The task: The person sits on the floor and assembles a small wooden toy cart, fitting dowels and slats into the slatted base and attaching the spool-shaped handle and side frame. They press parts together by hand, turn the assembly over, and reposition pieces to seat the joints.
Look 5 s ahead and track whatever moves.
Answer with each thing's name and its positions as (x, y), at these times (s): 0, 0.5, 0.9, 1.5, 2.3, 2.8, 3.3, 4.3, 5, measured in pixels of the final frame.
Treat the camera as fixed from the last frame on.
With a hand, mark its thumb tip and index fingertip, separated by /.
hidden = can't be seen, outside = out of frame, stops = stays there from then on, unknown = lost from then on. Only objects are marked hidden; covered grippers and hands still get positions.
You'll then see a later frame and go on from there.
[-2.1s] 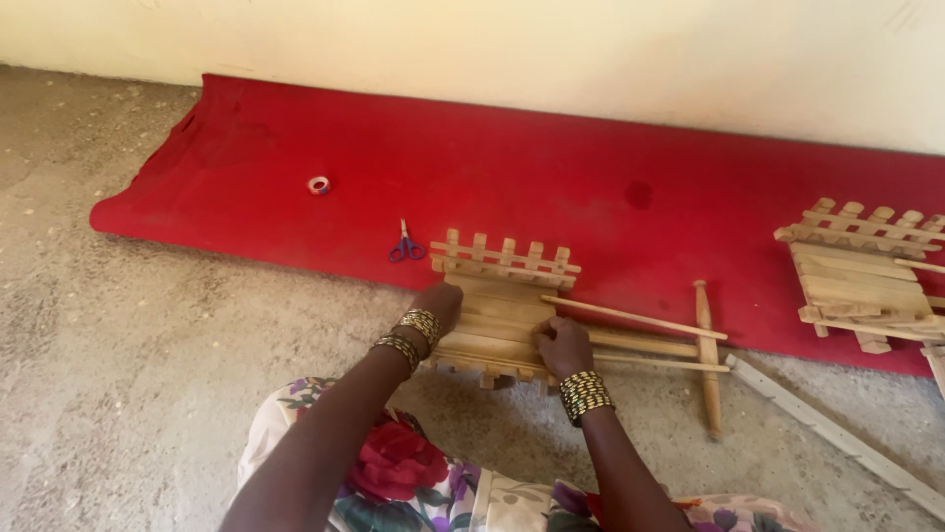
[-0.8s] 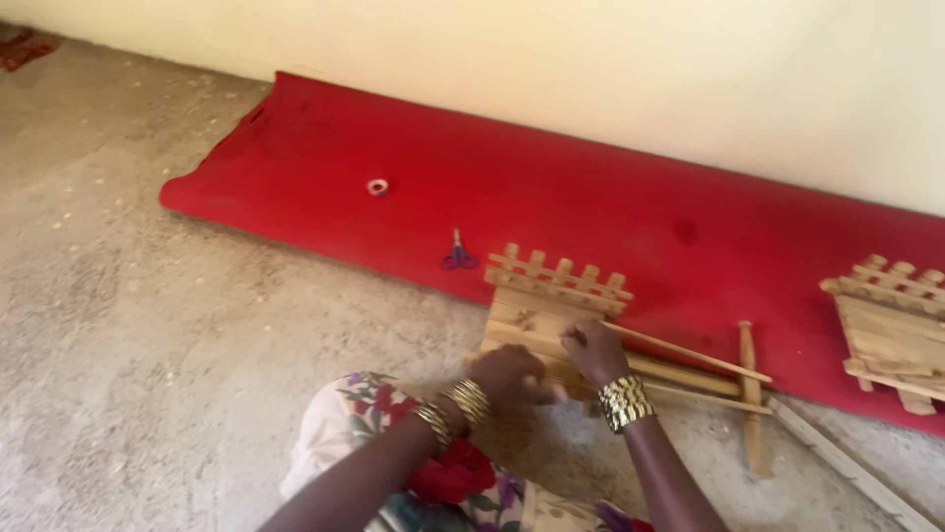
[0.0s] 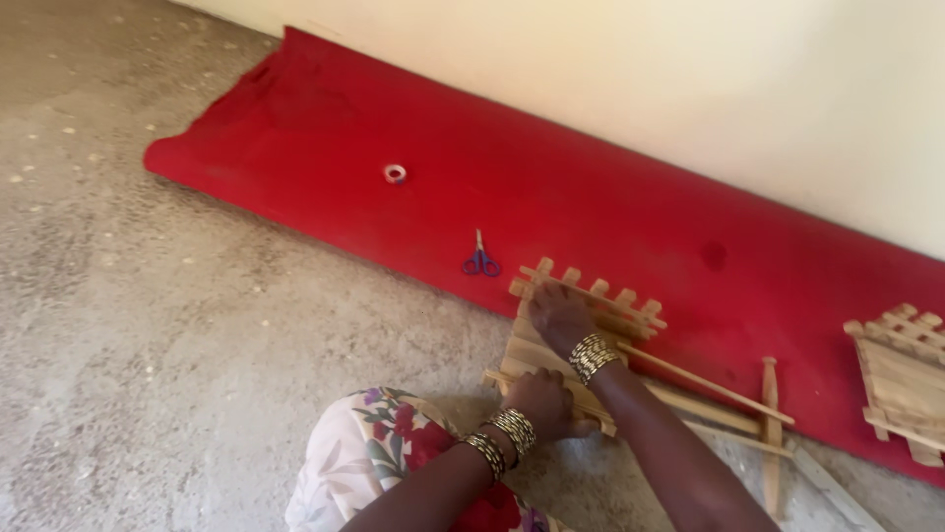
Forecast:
wooden toy cart with slatted sides and spool handle: (579, 352) (589, 352) (579, 349) (571, 346) (563, 345) (549, 342) stops
left hand: (596, 430)/(559, 405) (594, 427)/(553, 405) (584, 420)/(549, 397) (568, 421)/(554, 385) (551, 423)/(544, 380) (603, 407)/(608, 392) (590, 385)/(600, 359) (578, 371)/(593, 330) (583, 383)/(603, 333)
right hand: (541, 315)/(540, 305) (609, 333)/(606, 329) (580, 358)/(582, 356) (596, 386)/(599, 379) (601, 386)/(607, 393) (621, 372)/(618, 368) (708, 382)/(711, 392) (683, 356)/(677, 359) (711, 365)/(715, 381)

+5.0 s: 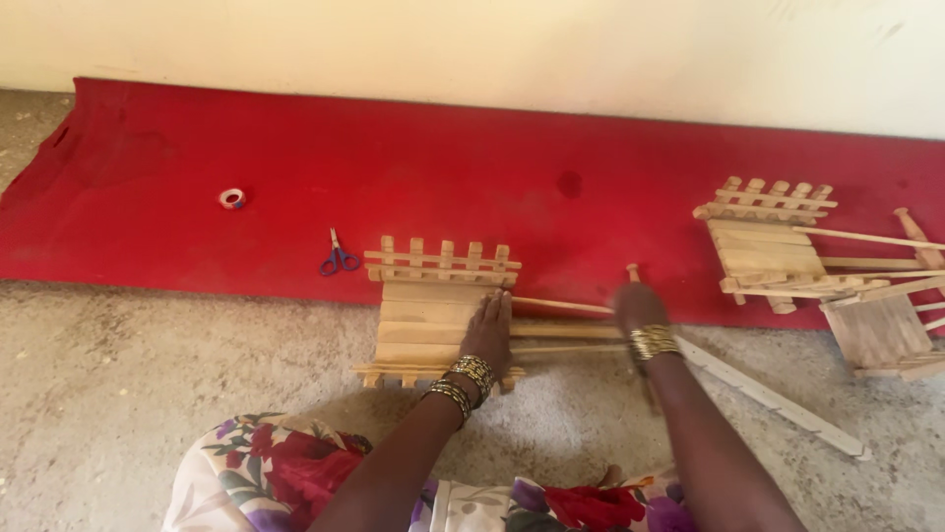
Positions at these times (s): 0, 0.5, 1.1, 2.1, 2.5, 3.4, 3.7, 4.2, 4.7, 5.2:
wooden toy cart with slatted sides and spool handle: (462, 316) (465, 321) (467, 310) (475, 302) stops
left hand: (501, 343)/(506, 290) (505, 348)/(508, 308) (506, 336)/(510, 299) (464, 353)/(456, 321) (443, 357)/(447, 338) (386, 315)/(391, 309) (404, 352)/(410, 330) (439, 339)/(437, 335) (440, 340)/(433, 339) (444, 344)/(454, 334)
right hand: (611, 288)/(620, 301) (627, 265)/(627, 267) (653, 289)/(645, 293) (502, 314)/(498, 309) (479, 331)/(466, 334) (402, 316)/(404, 316) (404, 330)/(406, 332) (481, 327)/(469, 330) (461, 321)/(462, 327) (422, 387)/(430, 369)

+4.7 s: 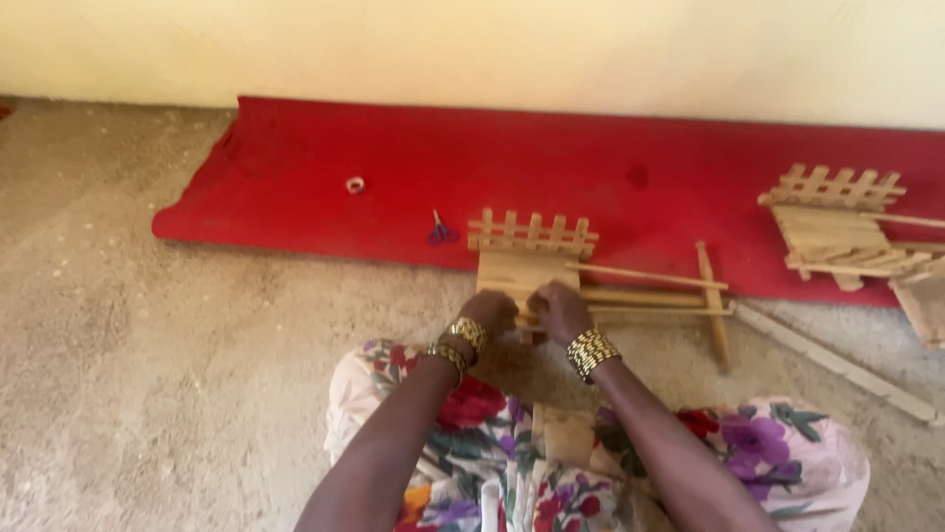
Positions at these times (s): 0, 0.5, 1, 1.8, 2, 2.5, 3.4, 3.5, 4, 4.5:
left hand: (513, 321)/(506, 320) (517, 324)/(526, 317) (543, 336)/(542, 331) (540, 335)/(548, 322) (544, 334)/(551, 333) (560, 346)/(548, 336) (574, 356)/(551, 333) (571, 350)/(552, 330) (571, 347)/(552, 328) (561, 338)/(558, 328)
right hand: (535, 301)/(536, 307) (498, 360)/(503, 346) (564, 307)/(556, 312) (577, 317)/(583, 326) (560, 324)/(559, 329) (572, 310)/(570, 321) (588, 310)/(579, 308) (591, 304)/(582, 303) (609, 311)/(606, 316) (614, 305)/(613, 304)

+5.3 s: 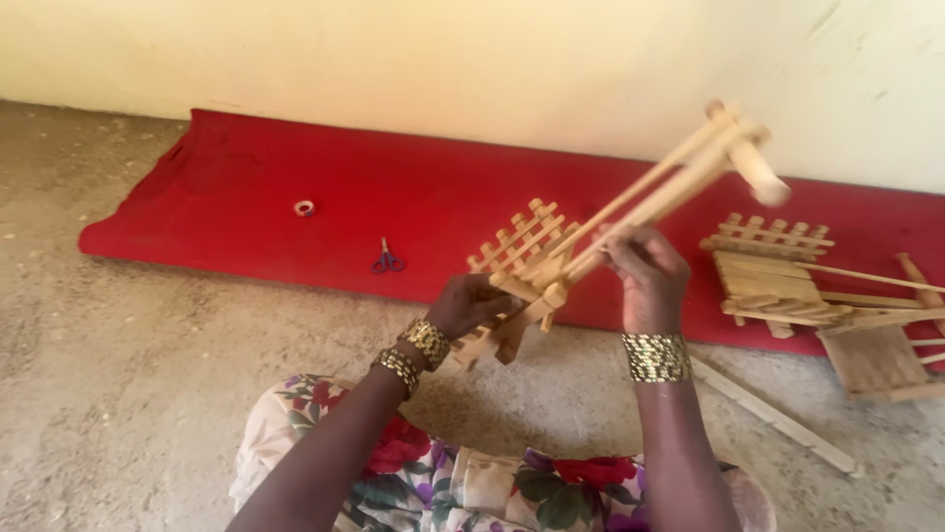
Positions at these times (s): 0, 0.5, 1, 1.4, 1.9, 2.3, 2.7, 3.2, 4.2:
wooden toy cart with slatted sides and spool handle: (549, 269) (466, 269) (470, 276) (485, 274) (484, 265) (483, 264) (489, 271) (482, 269) (469, 266)
left hand: (510, 303)/(512, 297) (453, 250)/(445, 188) (480, 179)/(461, 157) (501, 206)/(500, 183) (455, 232)/(488, 227) (449, 225)/(490, 228) (462, 228)/(499, 229) (437, 231)/(484, 237) (401, 229)/(467, 235)
right hand: (616, 240)/(617, 233) (451, 271)/(452, 266) (525, 287)/(520, 279) (509, 262)/(510, 254) (506, 172)/(504, 160) (506, 250)/(507, 247) (516, 271)/(518, 265) (523, 300)/(523, 300) (508, 293)/(506, 291)

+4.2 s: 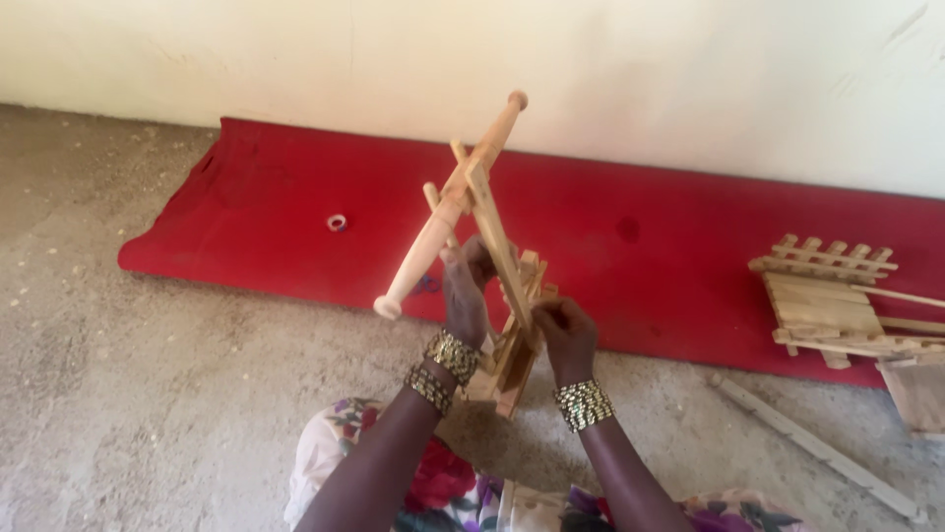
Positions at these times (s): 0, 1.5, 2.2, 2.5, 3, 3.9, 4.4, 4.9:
left hand: (441, 252)/(505, 254) (463, 237)/(498, 245) (522, 321)/(505, 299) (512, 321)/(498, 305) (504, 320)/(489, 308) (521, 323)/(516, 309) (503, 311)/(501, 299) (516, 312)/(512, 303)
right hand: (542, 307)/(541, 305) (505, 367)/(503, 362) (544, 320)/(545, 317) (539, 357)/(539, 354) (496, 398)/(497, 393) (552, 296)/(552, 297) (531, 321)/(530, 318) (536, 310)/(538, 304)

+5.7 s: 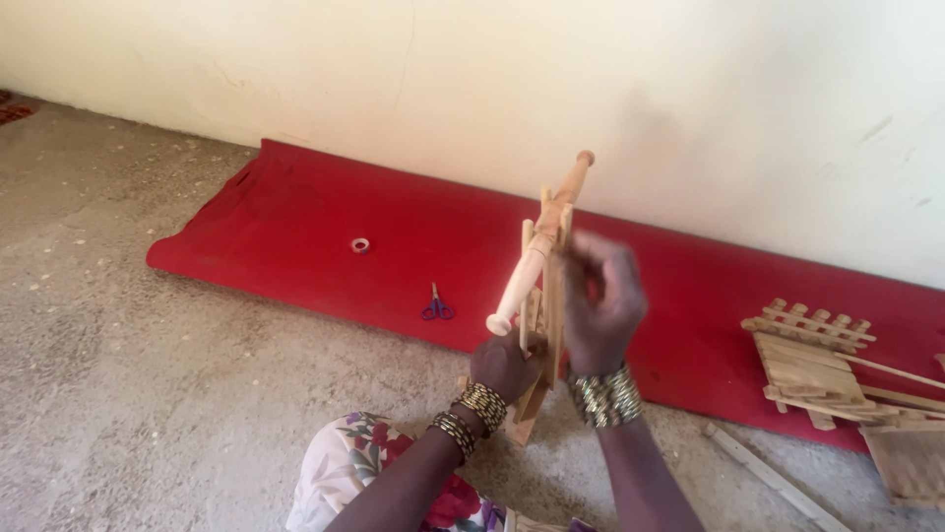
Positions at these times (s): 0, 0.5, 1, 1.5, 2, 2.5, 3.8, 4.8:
wooden toy cart with slatted sides and spool handle: (540, 322) (524, 320) (543, 323) (543, 319) (544, 322) (549, 325) (517, 328) (516, 332)
left hand: (543, 350)/(541, 343) (524, 268)/(488, 209) (537, 270)/(536, 208) (538, 274)/(540, 215) (552, 275)/(548, 213) (548, 273)/(537, 225) (521, 347)/(498, 307) (515, 349)/(496, 316)
right hand: (567, 255)/(575, 247) (546, 278)/(549, 264) (525, 349)/(523, 350) (538, 328)/(536, 320) (549, 305)/(551, 296) (546, 349)/(543, 344) (540, 345)/(538, 340) (559, 337)/(559, 332)

